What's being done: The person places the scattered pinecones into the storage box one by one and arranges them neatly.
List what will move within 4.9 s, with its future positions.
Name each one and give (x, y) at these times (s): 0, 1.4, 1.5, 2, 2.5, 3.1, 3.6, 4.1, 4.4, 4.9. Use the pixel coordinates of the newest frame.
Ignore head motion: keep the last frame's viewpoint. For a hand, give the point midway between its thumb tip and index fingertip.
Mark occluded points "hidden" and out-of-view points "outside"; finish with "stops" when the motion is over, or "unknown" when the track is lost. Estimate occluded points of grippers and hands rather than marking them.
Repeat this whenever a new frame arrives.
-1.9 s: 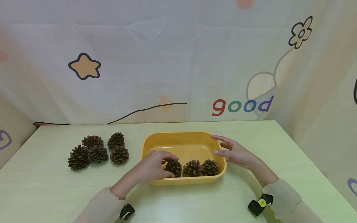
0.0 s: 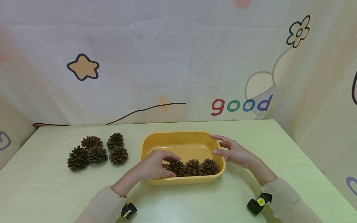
left hand: (180, 164) (157, 157) (154, 156) (143, 150) (133, 149) (129, 146) (128, 148) stops

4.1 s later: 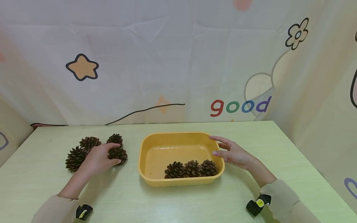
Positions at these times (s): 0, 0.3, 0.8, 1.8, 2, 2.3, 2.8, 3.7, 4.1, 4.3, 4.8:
brown pinecone: (118, 155) (117, 156) (119, 156) (127, 156) (132, 156) (139, 156) (147, 158) (153, 162) (154, 165) (154, 167) (156, 170)
left hand: (127, 150) (127, 152) (128, 150) (134, 149) (138, 149) (145, 150) (152, 152) (160, 156) (161, 160) (161, 161) (163, 164)

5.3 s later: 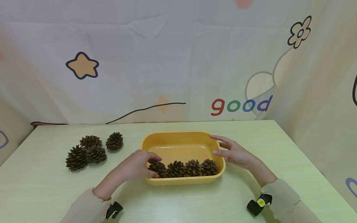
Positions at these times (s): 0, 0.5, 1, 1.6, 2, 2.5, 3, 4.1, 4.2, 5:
left hand: (164, 164) (162, 161) (150, 156) (135, 154) (123, 151) (111, 148) (107, 145) (107, 147) (107, 148) (110, 148)

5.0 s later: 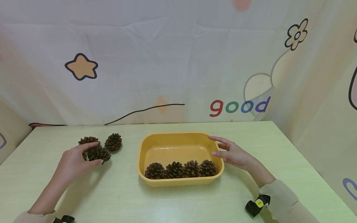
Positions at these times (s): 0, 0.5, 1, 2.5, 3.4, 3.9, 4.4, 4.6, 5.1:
brown pinecone: (99, 154) (109, 152) (123, 148) (178, 144) (202, 147) (202, 151) (202, 151) (202, 152) (206, 151)
left hand: (109, 149) (117, 147) (130, 143) (183, 140) (205, 143) (205, 147) (203, 146) (202, 146) (206, 148)

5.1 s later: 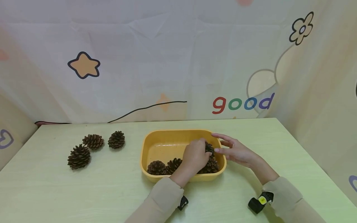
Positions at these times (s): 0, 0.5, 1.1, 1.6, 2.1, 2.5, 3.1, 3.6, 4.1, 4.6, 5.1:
left hand: (208, 145) (209, 145) (204, 142) (183, 139) (158, 138) (143, 137) (115, 138) (93, 142) (81, 144) (85, 149) (86, 150)

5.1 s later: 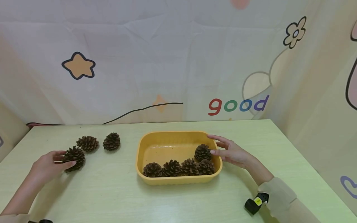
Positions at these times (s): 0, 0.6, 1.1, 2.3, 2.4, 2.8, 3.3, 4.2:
large dark pinecone: (74, 159) (72, 161) (87, 161) (137, 148) (141, 146) (156, 143) (172, 143) (185, 146)
left hand: (80, 152) (78, 155) (92, 156) (140, 143) (143, 142) (157, 140) (173, 139) (186, 143)

